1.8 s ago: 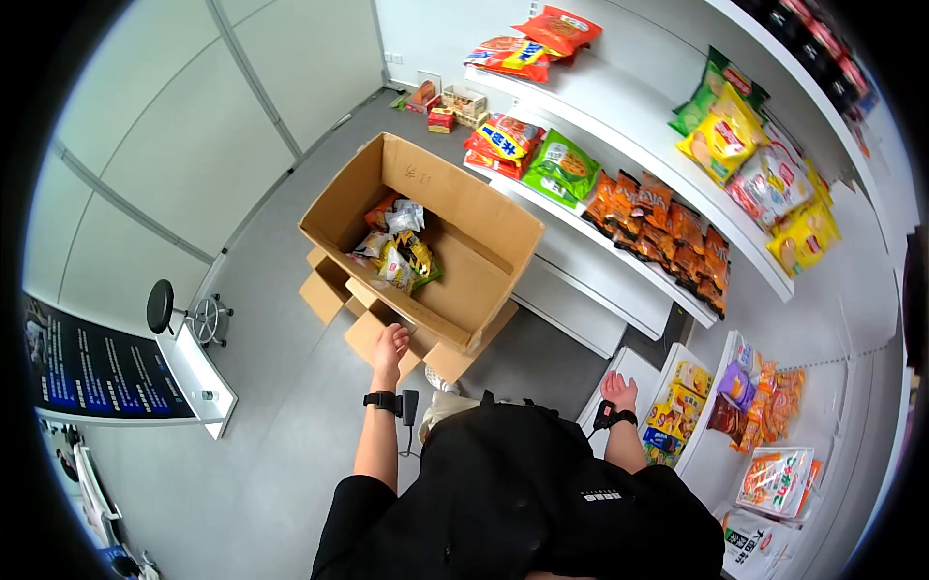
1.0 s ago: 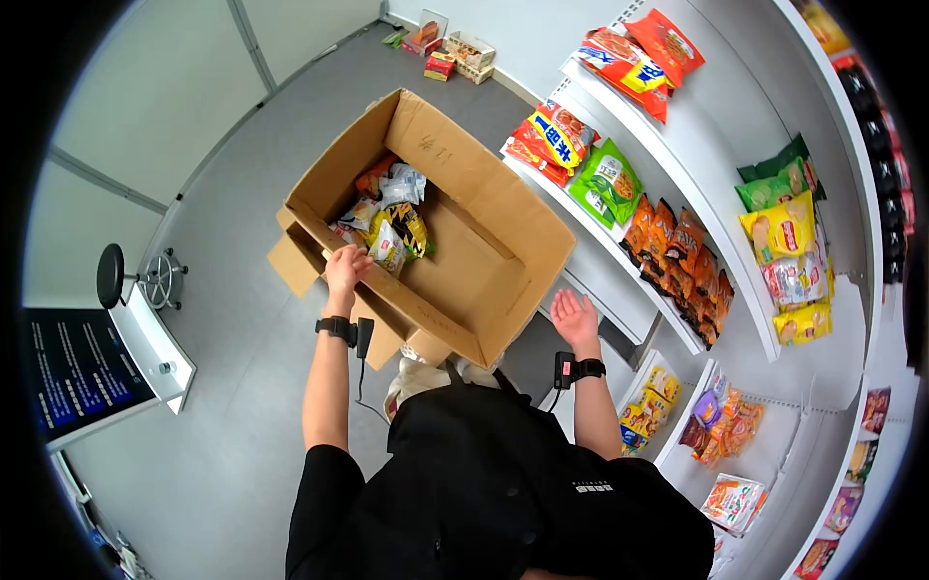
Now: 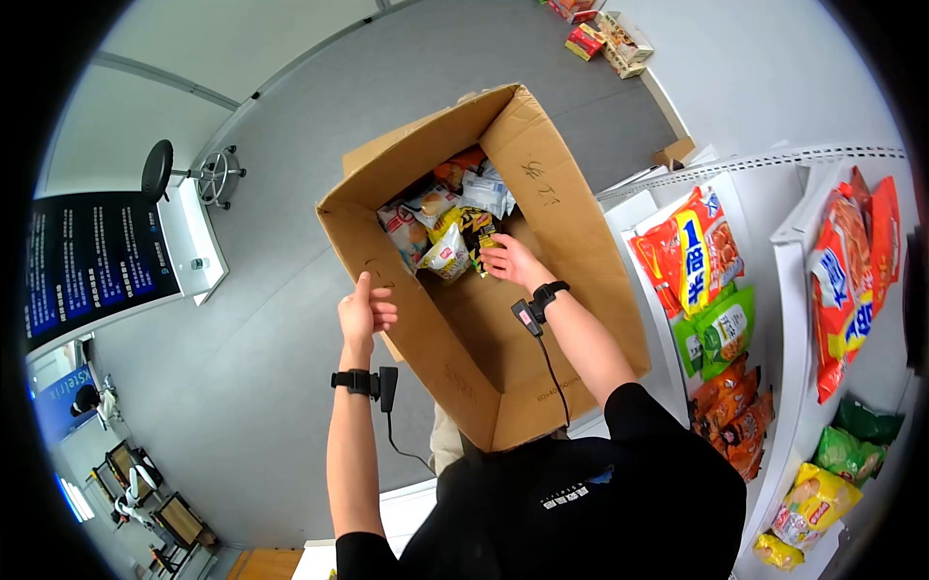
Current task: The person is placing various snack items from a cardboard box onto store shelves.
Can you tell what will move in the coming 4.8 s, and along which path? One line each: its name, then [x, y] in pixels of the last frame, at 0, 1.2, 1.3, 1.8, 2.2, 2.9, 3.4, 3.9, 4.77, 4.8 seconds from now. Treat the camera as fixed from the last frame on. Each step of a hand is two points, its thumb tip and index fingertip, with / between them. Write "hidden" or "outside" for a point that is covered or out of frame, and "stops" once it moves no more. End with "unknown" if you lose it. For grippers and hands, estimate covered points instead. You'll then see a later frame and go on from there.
black and yellow chip bag: [478, 236] [491, 254] [490, 260] [513, 311] [524, 376] [561, 422] [613, 445] [606, 454] [698, 518] [714, 527]
left hand: [365, 274]/[387, 294] [367, 279]/[387, 298] [367, 280]/[387, 299] [370, 289]/[390, 301] [450, 382]/[454, 340] [517, 503]/[539, 460] [569, 524]/[595, 493] [565, 514]/[596, 483] [545, 466]/[570, 414] [545, 466]/[568, 412]
right hand: [496, 234]/[489, 237] [487, 267]/[483, 268] [494, 278]/[489, 279] [541, 341]/[534, 342] [602, 442]/[590, 448] [652, 525]/[636, 518] [641, 557]/[662, 523] [649, 541]/[657, 525] outside outside

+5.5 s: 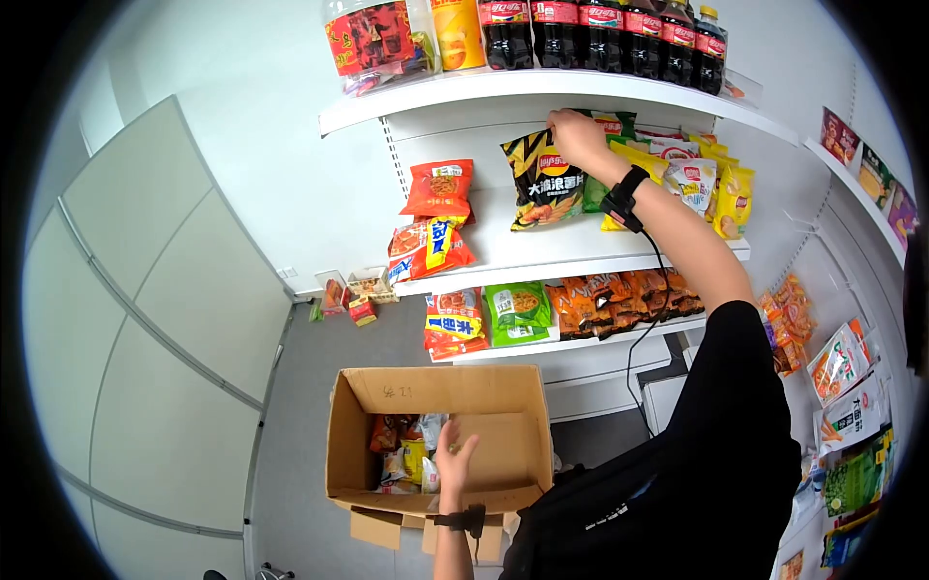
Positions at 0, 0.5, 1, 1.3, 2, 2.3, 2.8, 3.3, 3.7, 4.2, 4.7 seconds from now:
black and yellow chip bag: [546, 180] [540, 161] [537, 157] stops
white and yellow snack bag: [430, 474] [430, 474] [430, 474] [430, 474] [430, 474] [430, 474] [430, 474] [430, 474] [430, 474] [429, 477] [428, 453]
left hand: [475, 439]/[451, 423] [464, 440]/[439, 429] [468, 443]/[444, 435] [463, 450]/[439, 441] [424, 489]/[426, 485] [423, 491]/[425, 487] [394, 494]/[400, 492] stops
right hand: [558, 130]/[554, 126] [548, 113]/[547, 110] [546, 110]/[544, 105] [544, 115]/[542, 112] [538, 225]/[535, 221] [525, 323]/[523, 320] [473, 395]/[474, 393] [438, 425]/[441, 427] [432, 456]/[432, 450] [432, 468]/[430, 463] [441, 444]/[442, 441]

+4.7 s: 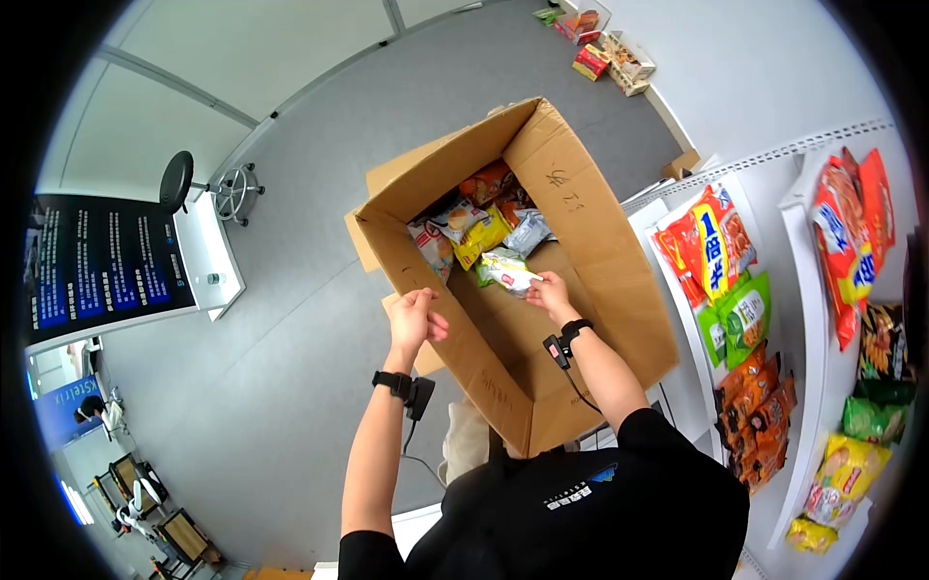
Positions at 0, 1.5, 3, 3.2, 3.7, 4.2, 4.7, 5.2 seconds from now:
white and yellow snack bag: [509, 273] [608, 437] [804, 536] [849, 495] [879, 401] [881, 368] [878, 368] [885, 374]
left hand: [426, 290]/[437, 296] [569, 463]/[592, 412] [562, 390]/[568, 356] [530, 366]/[528, 339] [496, 339]/[493, 341] [492, 336]/[493, 336] [491, 337]/[493, 337] [489, 339]/[489, 344]
right hand: [529, 278]/[533, 276] [678, 472]/[678, 469] unknown

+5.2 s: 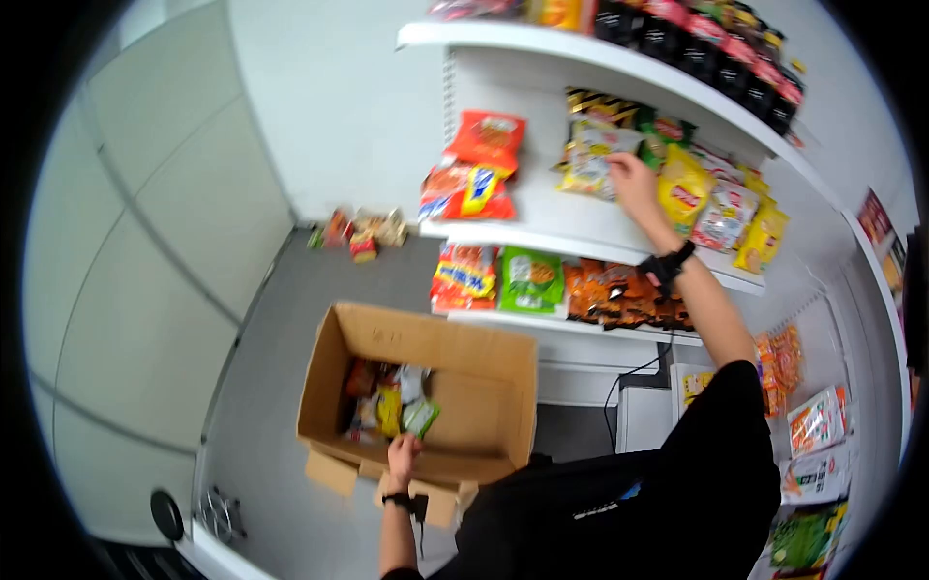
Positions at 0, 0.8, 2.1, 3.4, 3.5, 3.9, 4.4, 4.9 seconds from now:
white, red and blue snack bag: hidden [360, 433] [360, 433] [364, 422] [367, 419] [376, 406] [398, 397] [458, 387]
left hand: [412, 435]/[417, 439] [370, 437]/[378, 438] [366, 434]/[375, 437] [369, 439]/[378, 441] [370, 438]/[379, 441] [371, 434]/[380, 438] [378, 422]/[387, 429] [444, 396]/[452, 389]
right hand: [612, 165]/[609, 158] [488, 331]/[486, 329] [396, 429]/[402, 435] [385, 421]/[387, 426] [386, 418]/[389, 424] [402, 409]/[404, 414] [436, 406]/[437, 414] [486, 434]/[493, 432]

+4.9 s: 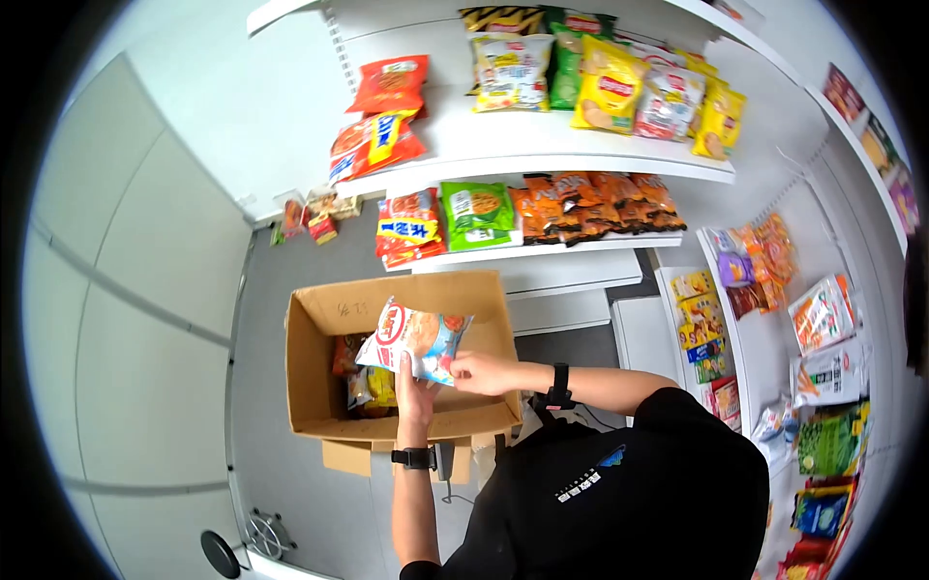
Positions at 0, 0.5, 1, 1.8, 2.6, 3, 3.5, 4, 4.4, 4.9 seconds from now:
white, red and blue snack bag: [415, 342] [513, 302] [601, 286] [547, 300] [528, 78] [524, 79] [522, 87] stops
left hand: [403, 356]/[414, 346] [490, 316]/[481, 306] [563, 310]/[546, 290] [528, 334]/[511, 297] [449, 328]/[421, 298] [444, 334]/[422, 311] [437, 346]/[417, 324] [440, 353]/[419, 331] stops
right hand: [456, 385]/[464, 381] [526, 369]/[530, 363] [631, 290]/[627, 291] [558, 301]/[549, 277] [538, 73]/[545, 74] [535, 68]/[542, 76] [543, 89]/[572, 81] [537, 116]/[557, 101] [529, 110]/[557, 91] [532, 124]/[557, 104]

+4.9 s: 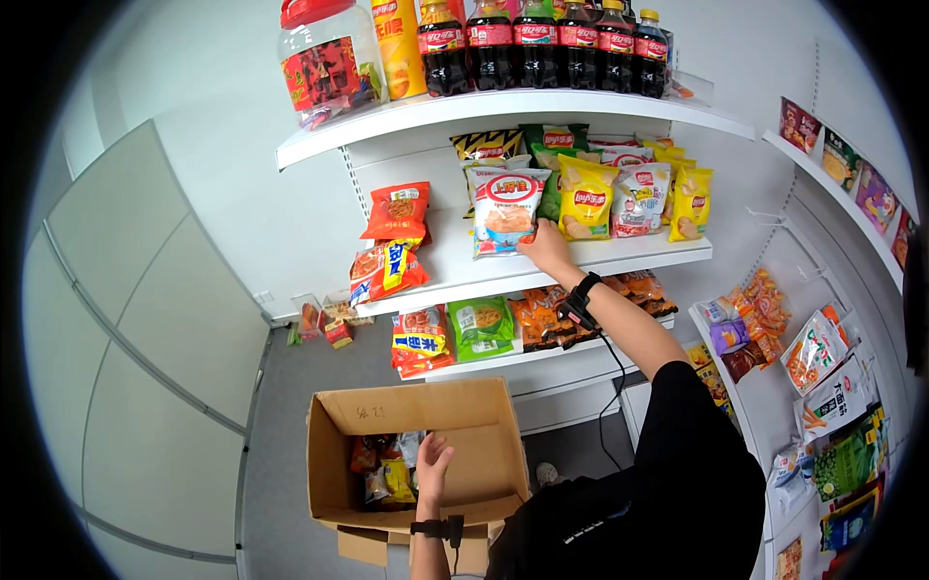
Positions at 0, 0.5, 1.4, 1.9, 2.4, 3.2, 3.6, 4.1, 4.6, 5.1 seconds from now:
left hand: [450, 451]/[432, 435] [445, 457]/[427, 443] [446, 457]/[430, 444] [429, 467]/[423, 459] [402, 503]/[406, 500] [396, 506]/[401, 503] [392, 503]/[398, 503] [395, 506]/[403, 504] stops
right hand: [519, 247]/[540, 224] [510, 244]/[533, 222] [519, 258]/[542, 228] [525, 266]/[549, 231] [540, 316]/[551, 302] [439, 409]/[446, 409] [425, 440]/[434, 442] [436, 463]/[442, 461] [429, 473]/[434, 472] [437, 479]/[440, 479]

